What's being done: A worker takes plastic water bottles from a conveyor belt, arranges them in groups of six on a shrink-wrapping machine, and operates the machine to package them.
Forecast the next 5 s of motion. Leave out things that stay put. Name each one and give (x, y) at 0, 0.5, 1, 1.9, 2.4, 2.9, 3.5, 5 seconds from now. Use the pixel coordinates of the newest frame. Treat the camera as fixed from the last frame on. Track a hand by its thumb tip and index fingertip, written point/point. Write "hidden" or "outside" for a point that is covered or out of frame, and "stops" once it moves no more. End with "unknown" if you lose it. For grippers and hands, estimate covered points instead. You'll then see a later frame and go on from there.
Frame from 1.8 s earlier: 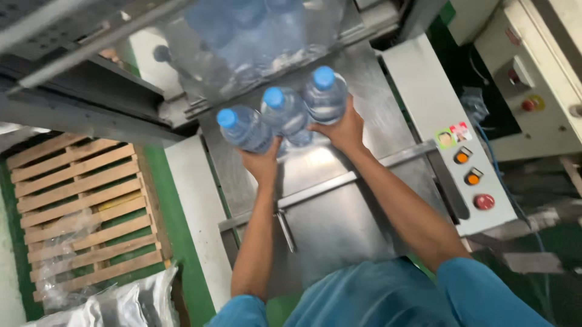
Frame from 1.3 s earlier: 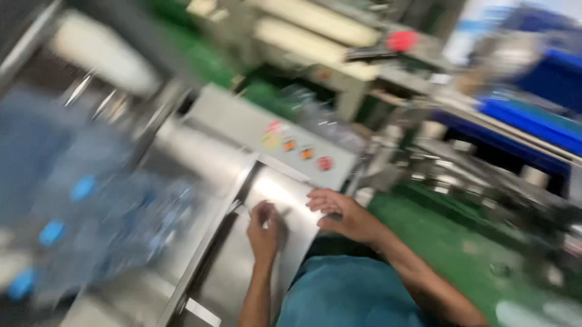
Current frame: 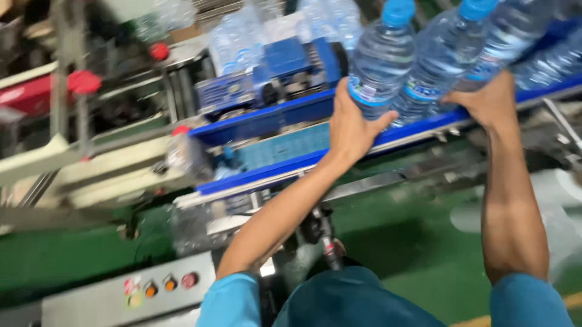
three blue-capped water bottles: (441, 62) (68, 284) outside outside outside hidden hidden hidden
three blue-capped water bottles: hidden hidden hidden hidden hidden (517, 64) (501, 50) (176, 206)
left hand: (394, 122)/(346, 85) (205, 232)/(103, 196) outside outside outside (246, 238)/(244, 228) (309, 153)/(300, 137) (130, 303)/(95, 278)

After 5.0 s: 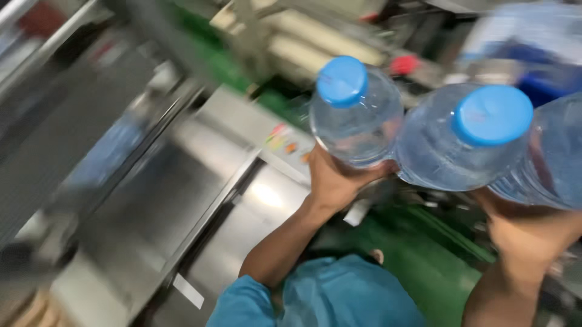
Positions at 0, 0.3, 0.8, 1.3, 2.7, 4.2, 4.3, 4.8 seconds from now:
three blue-capped water bottles: (462, 138) (245, 167) (146, 199) (123, 194) stops
three blue-capped water bottles: hidden hidden hidden hidden outside (275, 156) (231, 180) (186, 219)
left hand: (385, 177)/(349, 130) (244, 204)/(210, 196) (163, 221)/(130, 237) (167, 229)/(129, 243) outside (247, 203)/(207, 189) (209, 221)/(188, 215) (183, 251)/(158, 250)
right hand: (433, 211)/(461, 188) (269, 178)/(289, 145) (188, 197)/(198, 162) (235, 194)/(239, 164) outside (307, 162)/(315, 126) (265, 172)/(262, 150) (207, 217)/(214, 191)

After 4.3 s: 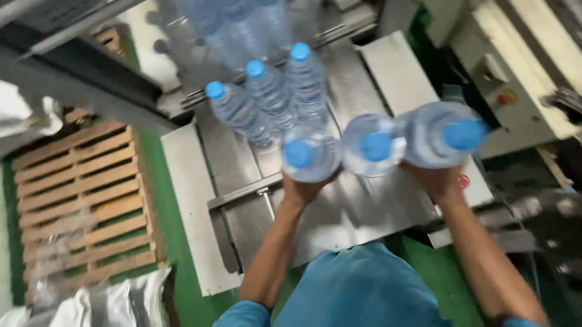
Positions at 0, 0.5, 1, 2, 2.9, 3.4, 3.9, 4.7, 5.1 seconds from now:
three blue-capped water bottles: (372, 145) (293, 149) (278, 144) hidden hidden hidden hidden hidden hidden
three blue-capped water bottles: hidden hidden hidden hidden outside outside outside (260, 85) (266, 80)
left hand: (338, 173)/(320, 155) (281, 177)/(258, 160) (280, 210)/(271, 201) (552, 251)/(562, 243) outside outside outside/(564, 145) (263, 112)/(226, 107) (268, 117)/(224, 109)
right hand: (408, 158)/(418, 135) (316, 160)/(333, 140) (409, 168)/(444, 163) outside outside outside outside (288, 105)/(315, 76) (306, 111)/(334, 75)

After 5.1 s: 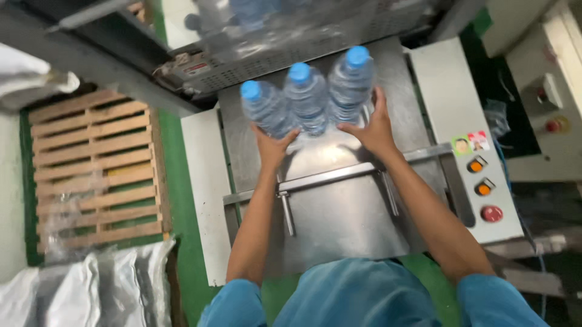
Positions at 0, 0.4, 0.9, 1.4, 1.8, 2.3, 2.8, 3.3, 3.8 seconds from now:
three blue-capped water bottles: (307, 99) (282, 88) stops
three blue-capped water bottles: hidden hidden outside outside outside hidden hidden (423, 174) (271, 136)
left hand: (301, 134)/(254, 119) (419, 216)/(421, 207) outside outside outside outside outside (370, 180)/(348, 153) (290, 170)/(266, 151)
right hand: (344, 132)/(380, 95) (484, 246)/(503, 230) outside outside outside outside outside (451, 190)/(491, 150) (324, 154)/(341, 137)

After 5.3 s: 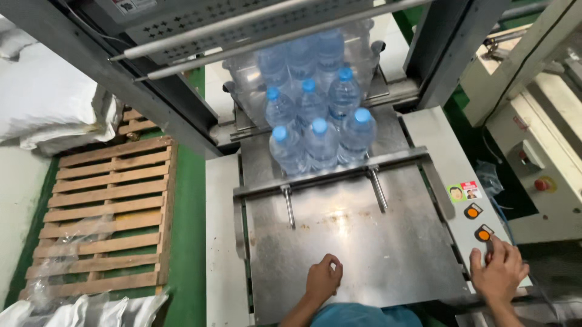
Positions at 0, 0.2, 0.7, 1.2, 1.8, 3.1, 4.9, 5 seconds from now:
left hand: (342, 267)/(341, 273) (341, 268)/(341, 272) (340, 266)/(340, 271) (339, 267)/(339, 272) (340, 269)/(339, 270) (449, 281)/(451, 280) outside outside
right hand: (478, 254)/(496, 239) (477, 255)/(500, 241) (476, 254)/(501, 241) (476, 254)/(498, 243) (476, 257)/(496, 244) outside unknown

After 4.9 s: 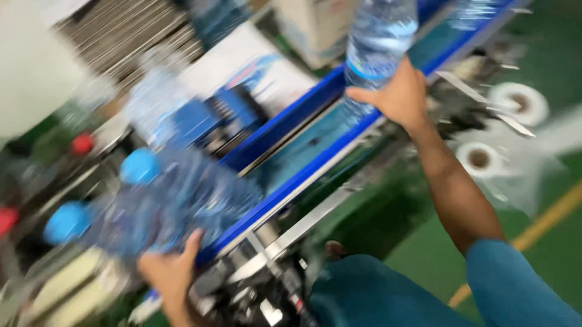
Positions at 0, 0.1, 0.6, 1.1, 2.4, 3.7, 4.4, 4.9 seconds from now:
three blue-capped water bottles: (207, 186) (196, 193) (202, 180) (177, 236) outside hidden hidden hidden
left hand: (199, 236)/(171, 232) (194, 243)/(160, 245) (197, 239)/(148, 236) outside outside (213, 225)/(187, 210) (207, 217)/(183, 201) (202, 220)/(180, 204)
right hand: (351, 98)/(389, 54) (311, 140)/(341, 91) (245, 196)/(264, 161) (256, 148)/(259, 154) outside (379, 227)/(377, 215) (321, 229)/(315, 218) (326, 221)/(320, 211)

